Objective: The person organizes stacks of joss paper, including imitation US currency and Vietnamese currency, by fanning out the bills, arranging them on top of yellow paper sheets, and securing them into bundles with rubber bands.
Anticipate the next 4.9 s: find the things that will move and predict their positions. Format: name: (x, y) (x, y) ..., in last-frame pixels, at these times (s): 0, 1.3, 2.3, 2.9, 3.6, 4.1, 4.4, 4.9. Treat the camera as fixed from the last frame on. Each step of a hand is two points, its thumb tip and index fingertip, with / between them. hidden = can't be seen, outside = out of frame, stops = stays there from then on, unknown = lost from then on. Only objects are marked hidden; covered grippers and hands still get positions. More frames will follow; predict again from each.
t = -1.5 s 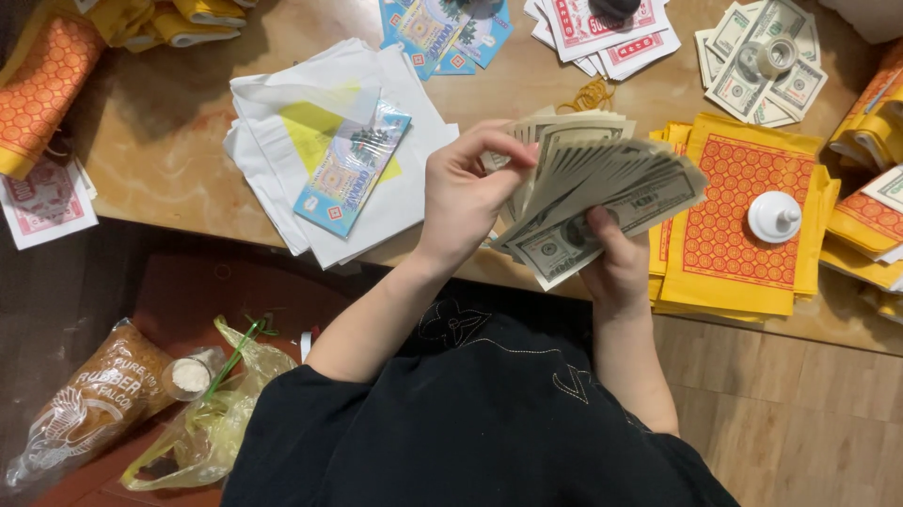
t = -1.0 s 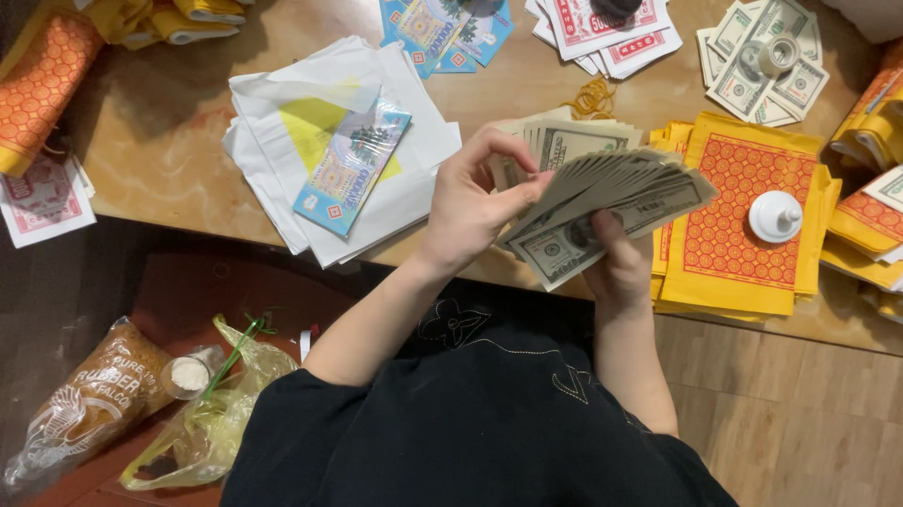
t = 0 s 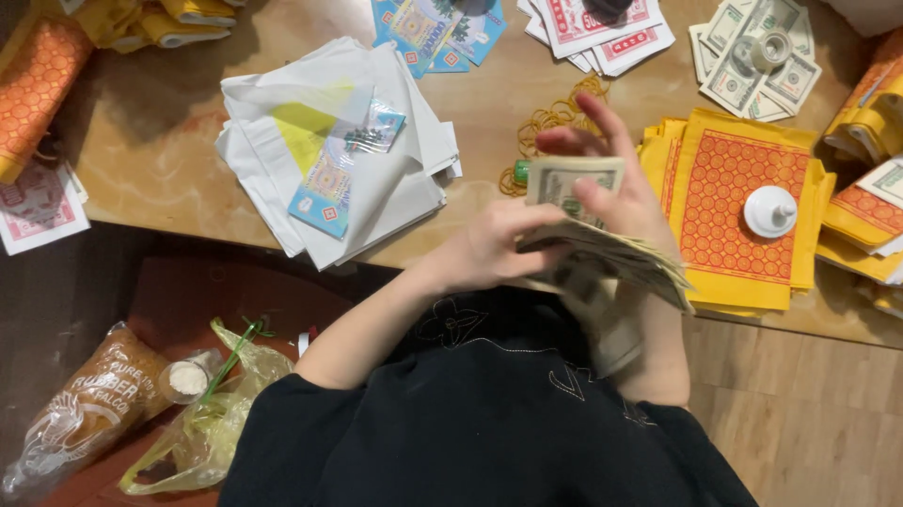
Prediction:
large stack of imitation dollar bills: (614, 253) (537, 181) (515, 174) (521, 177) (503, 174) (505, 172) (502, 171) (485, 175)
small bundle of imitation dollar bills: (576, 183) (621, 185) (555, 320) (596, 281) (544, 153) (609, 161) (605, 151) (619, 139)
green lighter: (521, 172) (521, 172) (521, 172) (521, 172) (534, 166) (542, 162) (546, 160) (516, 172)
left hand: (560, 256)/(571, 229) (504, 200)/(506, 176) (485, 188)/(460, 132) (489, 195)/(472, 129) (498, 226)/(510, 205) (498, 227)/(515, 197) (499, 227)/(511, 199) (556, 217)/(557, 188)
right hand: (585, 187)/(578, 106) (648, 189)/(637, 127) (568, 347)/(555, 306) (612, 276)/(600, 261) (570, 160)/(575, 154) (623, 174)/(625, 162) (601, 164)/(606, 134) (594, 138)/(564, 124)

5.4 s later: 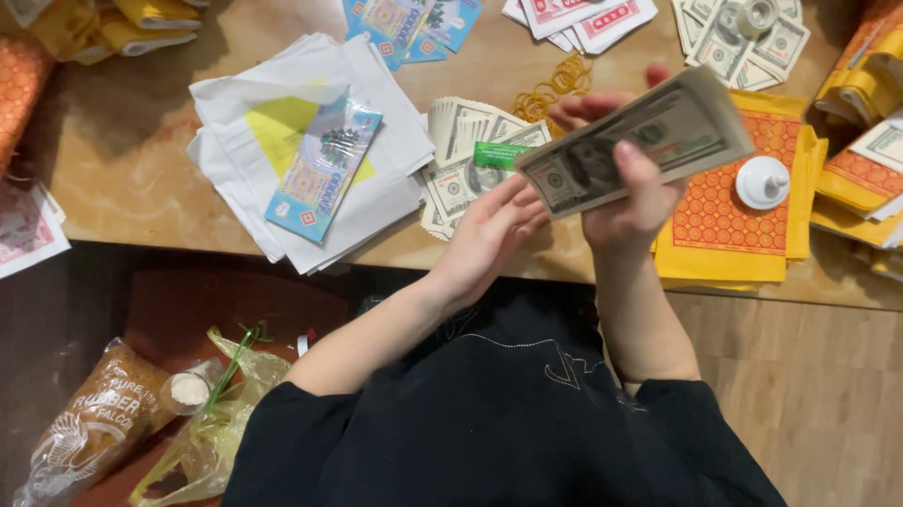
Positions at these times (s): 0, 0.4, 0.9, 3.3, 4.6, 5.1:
large stack of imitation dollar bills: (473, 162) (473, 162) (473, 162) (473, 162) (489, 150) (485, 149)
small bundle of imitation dollar bills: (635, 141) (611, 162) (628, 164) (772, 16) (735, 10) (735, 10)
green lighter: (501, 155) (501, 155) (501, 155) hidden (585, 115) (616, 106)
left hand: (526, 196)/(547, 173) (532, 187)/(553, 163) (533, 182)/(555, 165) outside (480, 213)/(483, 197) (495, 202)/(503, 139)
right hand: (626, 148)/(656, 65) (596, 166)/(600, 102) (618, 164)/(618, 108) unknown

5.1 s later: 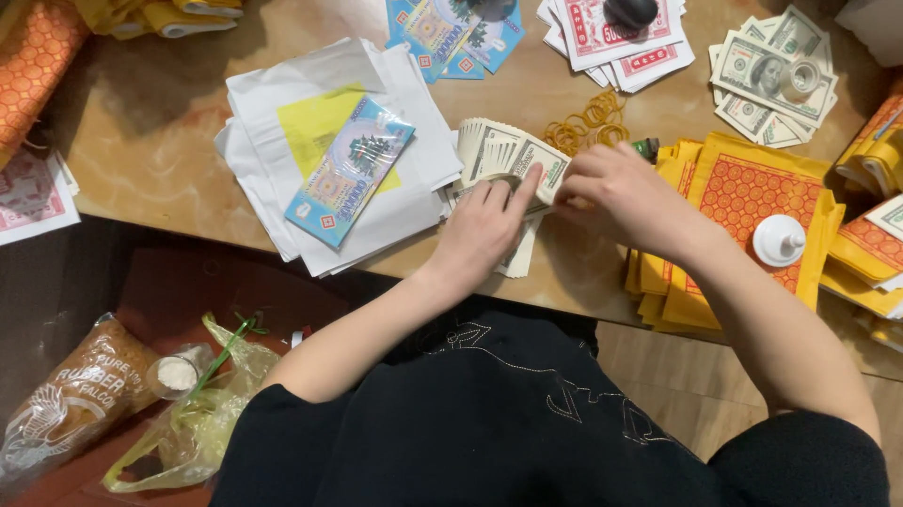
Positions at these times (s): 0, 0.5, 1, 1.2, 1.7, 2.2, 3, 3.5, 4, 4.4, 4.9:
large stack of imitation dollar bills: (511, 172) (510, 172) (508, 171) (508, 170) (504, 169) (504, 169) (502, 167) (503, 167) (501, 167) (484, 158) (505, 213)
left hand: (512, 225)/(529, 165) (513, 221)/(530, 179) (510, 214)/(520, 158) (507, 217)/(527, 169) (505, 216)/(525, 168) (504, 215)/(520, 167) (509, 213)/(519, 156) (507, 216)/(524, 168) (506, 216)/(522, 168) (510, 213)/(505, 149) (522, 218)/(527, 206)
right hand: (563, 208)/(565, 196) (541, 165)/(538, 144) (555, 185)/(549, 173) (548, 163)/(541, 153) (538, 159)/(535, 143) (544, 154)/(533, 146) (542, 169)/(544, 158) (536, 149)/(524, 130) (533, 150)/(529, 135) (546, 173)/(540, 139) (611, 167)/(603, 116)

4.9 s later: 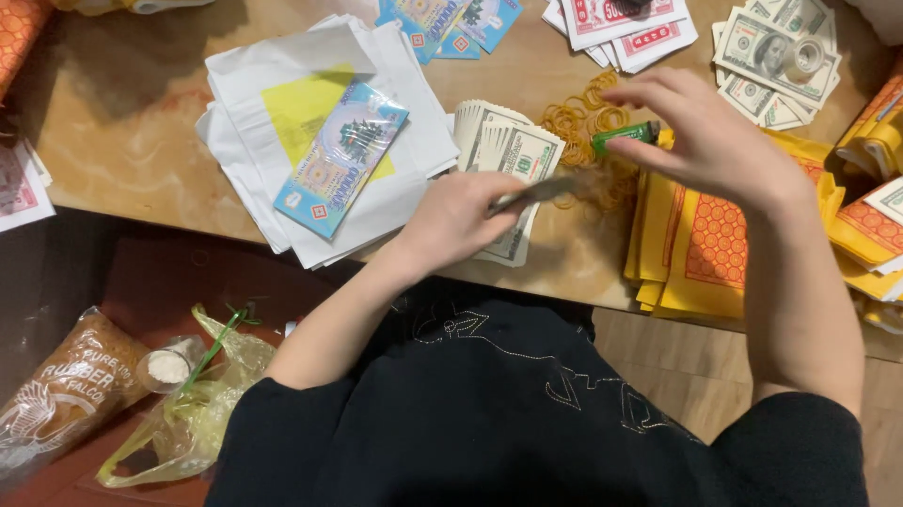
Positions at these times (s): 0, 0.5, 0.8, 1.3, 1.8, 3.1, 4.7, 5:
small bundle of imitation dollar bills: (539, 192) (460, 122) (483, 134) (531, 185) (495, 163) (523, 136) hidden hidden
green lighter: (624, 138) (570, 153) (542, 192) stops
left hand: (519, 210)/(524, 197) (462, 141)/(464, 136) (473, 144)/(473, 137) (536, 187)/(558, 172) (523, 182)/(541, 128) (546, 173)/(562, 108) unknown
right hand: (611, 157)/(603, 104) (576, 170)/(570, 137) (541, 168)/(532, 141) (554, 149)/(558, 118) (534, 223)/(546, 187) (602, 183)/(606, 156) unknown

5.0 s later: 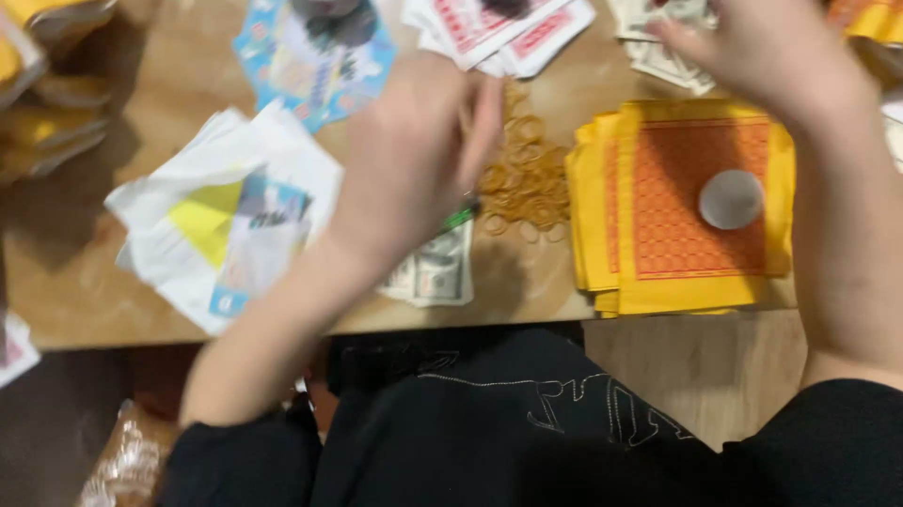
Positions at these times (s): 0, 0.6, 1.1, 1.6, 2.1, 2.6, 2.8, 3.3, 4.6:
large stack of imitation dollar bills: (435, 261) (414, 192) (414, 210) (414, 218) (368, 224) (477, 248) stops
green lighter: (457, 217) (452, 181) (459, 168) (458, 162) (478, 210) (461, 211) stops
left hand: (504, 104)/(480, 116) (445, 279)/(431, 282) (359, 134)/(329, 123) (419, 165)/(408, 136) (370, 167)/(370, 143) (409, 208)/(432, 172) (405, 197)/(430, 176) (408, 185)/(413, 142) (427, 198)/(423, 170)
right hand: (615, 60)/(628, 37) (476, 205)/(466, 181) (448, 245)/(420, 215) (448, 245)/(419, 210) (460, 235)/(475, 166) (506, 213)/(518, 158) (502, 217)/(514, 163) (505, 222)/(514, 165) (495, 232)/(496, 180)

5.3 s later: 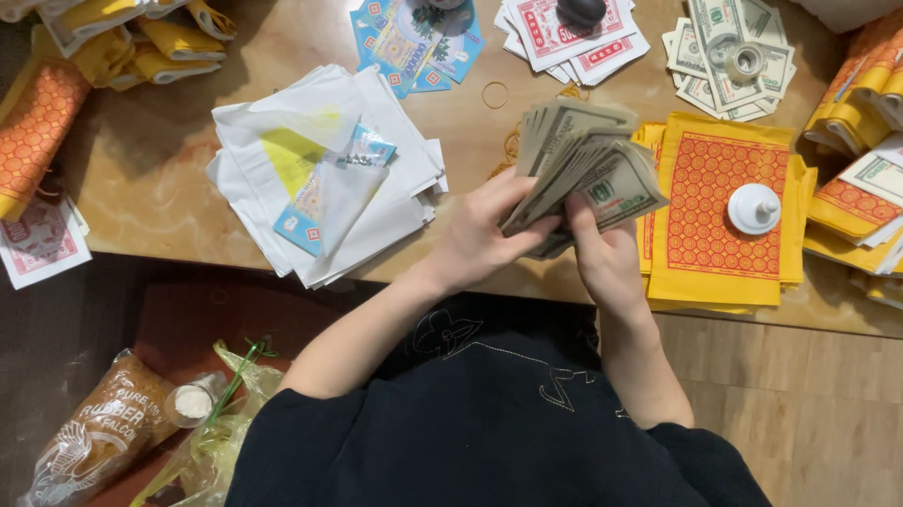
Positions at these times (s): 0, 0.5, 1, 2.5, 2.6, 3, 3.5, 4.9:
large stack of imitation dollar bills: (581, 172) (582, 208) (571, 199) (766, 33) (762, 35) (751, 59) (723, 23) (661, 193)
small bundle of imitation dollar bills: hidden (591, 282) (574, 272) (705, 85) (706, 88) (699, 100) (746, 69) (746, 69)
clear tape roll: (745, 63) (745, 63) (745, 63) hidden (845, 29) (808, 34) (796, 46) (812, 64)
left hand: (548, 222)/(555, 189) (551, 260)/(570, 243) (536, 249)/(558, 227) (731, 45)/(734, 36) (729, 48)/(726, 38) (732, 68)/(723, 54) outside (637, 144)/(652, 117)
right hand: (574, 198)/(563, 182) (575, 199)/(611, 114) (565, 209)/(563, 141) unknown

